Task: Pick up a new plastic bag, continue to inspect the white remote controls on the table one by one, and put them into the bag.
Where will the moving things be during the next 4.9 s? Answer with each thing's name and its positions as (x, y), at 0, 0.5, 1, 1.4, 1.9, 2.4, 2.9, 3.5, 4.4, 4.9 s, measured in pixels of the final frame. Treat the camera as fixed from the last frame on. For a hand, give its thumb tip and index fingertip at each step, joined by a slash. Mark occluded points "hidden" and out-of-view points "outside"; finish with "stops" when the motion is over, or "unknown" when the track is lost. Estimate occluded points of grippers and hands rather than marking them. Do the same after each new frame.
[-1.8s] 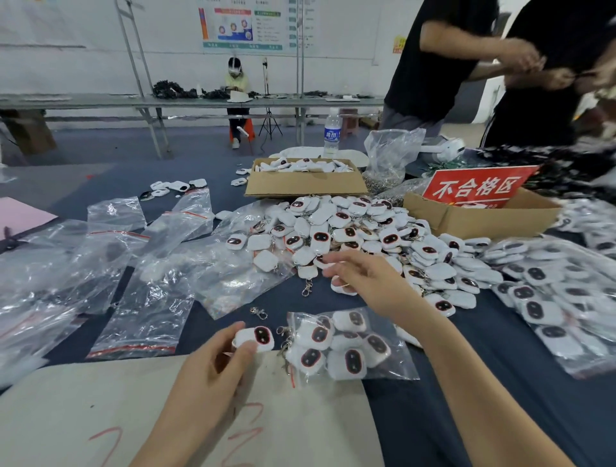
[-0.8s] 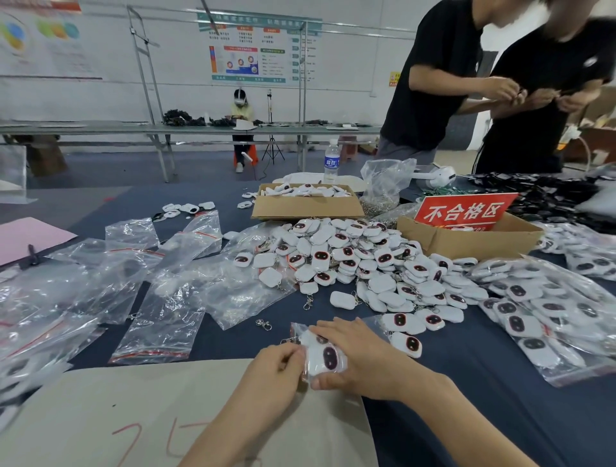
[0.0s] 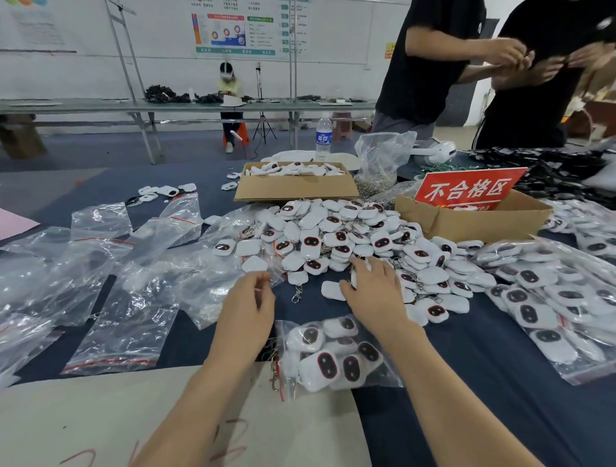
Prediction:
left hand: (267, 286)/(272, 274) (278, 278)/(271, 256) (281, 268)/(281, 261) (299, 261)/(303, 254) (299, 265)/(306, 258) (300, 263)/(308, 254) (303, 266)/(308, 252) (306, 279)/(308, 257) (310, 270)/(306, 250) (306, 266)/(306, 249)
right hand: (345, 279)/(356, 257) (356, 265)/(350, 259) (364, 255)/(349, 245) (313, 264)/(311, 237) (308, 267)/(301, 258) (307, 265)/(303, 259) (310, 265)/(305, 261) (312, 275)/(306, 265) (320, 269)/(306, 253) (312, 276)/(308, 253)

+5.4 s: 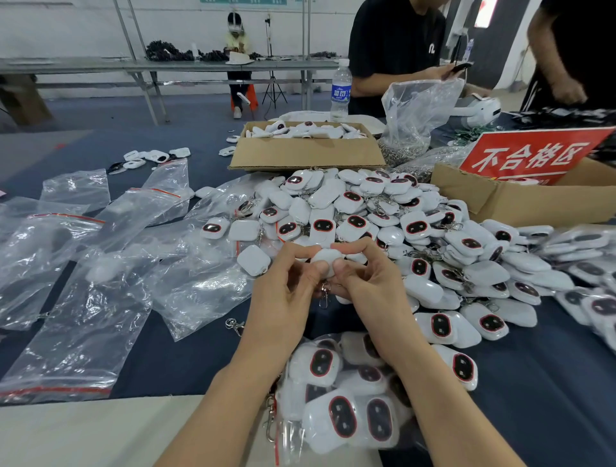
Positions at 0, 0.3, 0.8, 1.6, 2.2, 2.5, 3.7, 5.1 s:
clear zip bag of white remotes: (345, 395) (345, 395) (345, 395) (345, 395) (345, 395) (345, 395) (346, 398) (340, 366)
white keychain remote: (326, 260) (328, 261) (326, 257) (323, 266) (320, 260) (320, 258) (246, 286) hidden
left hand: (323, 259)/(326, 255) (325, 258)/(328, 259) (326, 260)/(328, 243) (307, 272)/(318, 260) (336, 274)/(324, 237) (329, 269)/(320, 235) (254, 284)/(261, 279) (279, 307)/(291, 330)
right hand: (335, 264)/(330, 255) (335, 262)/(334, 259) (335, 253)/(332, 248) (331, 271)/(329, 260) (324, 247)/(309, 234) (323, 257)/(307, 252) (278, 337)/(270, 337) (287, 299)/(276, 307)

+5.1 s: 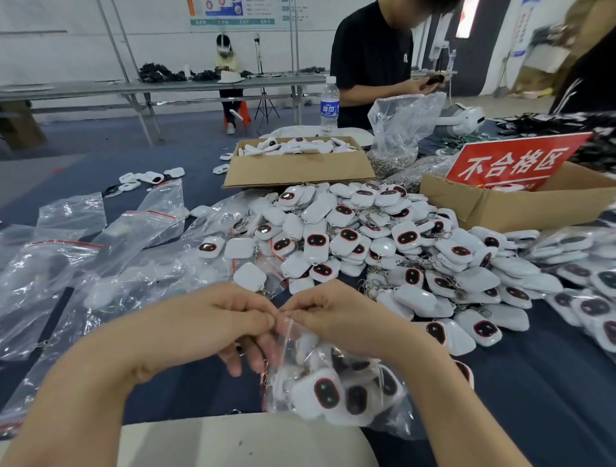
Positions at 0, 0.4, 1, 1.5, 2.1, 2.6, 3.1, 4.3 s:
white keychain remote: (249, 277) (252, 276) (254, 274) (299, 256) (306, 273) (305, 284) (306, 283) (305, 288)
empty clear zip bag: (197, 281) (197, 281) (197, 281) (262, 310) (199, 350) stops
left hand: (276, 324)/(287, 346) (278, 283)/(278, 260) (253, 276)/(244, 271) (276, 251)/(294, 265) (296, 261)/(309, 258) (303, 283)/(307, 281) (303, 282)/(309, 275) (312, 298)/(311, 280)
right hand: (283, 315)/(273, 324) (273, 319)/(274, 332) (301, 287)/(291, 287) (306, 261)/(302, 276) (312, 262)/(300, 256) (310, 281)/(293, 273) (313, 280)/(299, 274) (312, 281)/(303, 278)

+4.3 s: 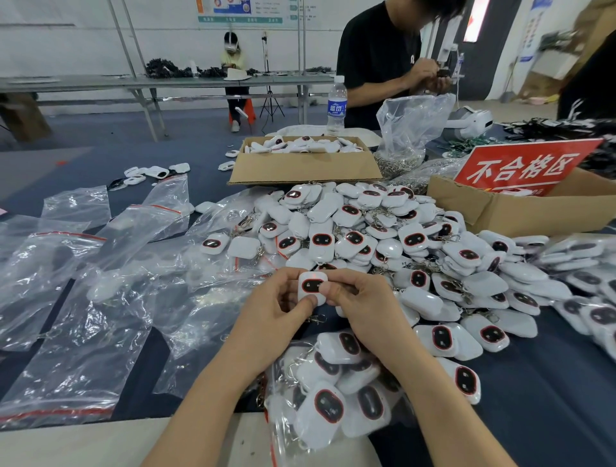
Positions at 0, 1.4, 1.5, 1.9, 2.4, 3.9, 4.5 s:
left hand: (318, 298)/(317, 280) (311, 280)/(308, 261) (313, 280)/(308, 260) (312, 283)/(313, 265) (312, 288)/(311, 257) (320, 285)/(317, 259) (305, 282)/(312, 273)
right hand: (318, 281)/(310, 277) (322, 291)/(307, 258) (327, 291)/(314, 258) (322, 293)/(315, 276) (318, 291)/(317, 257) (329, 269)/(324, 266) (330, 279)/(323, 270)

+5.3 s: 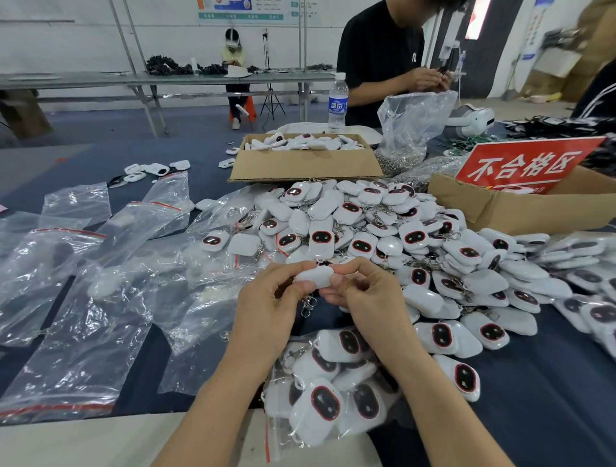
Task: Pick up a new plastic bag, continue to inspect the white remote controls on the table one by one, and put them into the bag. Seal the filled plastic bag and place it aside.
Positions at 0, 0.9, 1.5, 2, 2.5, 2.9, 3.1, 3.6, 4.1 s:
clear zip bag of white remotes: (334, 388) (328, 392) (357, 398) (342, 377) outside outside (325, 458) (304, 392) (301, 403)
white keychain remote: (314, 277) (228, 390) (300, 425) hidden hidden hidden hidden hidden hidden
left hand: (308, 281)/(318, 262) (229, 411)/(232, 391) (303, 428)/(298, 342) (259, 444)/(261, 377) (284, 405)/(311, 439) (228, 390)/(254, 420) (240, 372)/(261, 397) (254, 316)/(263, 338) (247, 320)/(258, 338)
right hand: (332, 276)/(332, 278) (268, 335)/(272, 334) (302, 320)/(294, 333) (380, 233)/(355, 244) (479, 305)/(449, 334) (443, 339)/(415, 351) (403, 335)/(382, 338) (331, 299)/(317, 311) (329, 304)/(316, 326)

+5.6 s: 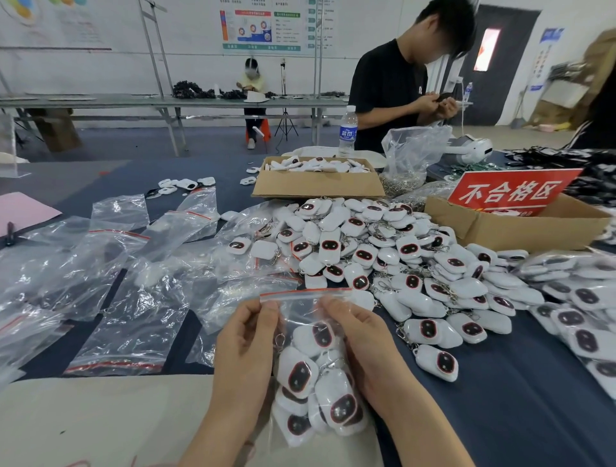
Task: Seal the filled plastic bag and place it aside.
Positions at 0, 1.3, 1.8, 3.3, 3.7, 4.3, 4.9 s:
clear zip bag of white remotes: (316, 371) (314, 384) (313, 386) (314, 378) (314, 377) (314, 382) (310, 378)
left hand: (273, 302)/(281, 314) (297, 312)/(303, 310) (295, 311)/(300, 313) (283, 307)/(285, 315) (274, 304)/(287, 310) (295, 310)/(299, 310) (282, 308)/(289, 321)
right hand: (320, 298)/(312, 318) (303, 310)/(297, 324) (301, 311)/(295, 324) (310, 306)/(309, 325) (313, 303)/(306, 321) (303, 312)/(298, 320) (316, 304)/(307, 321)

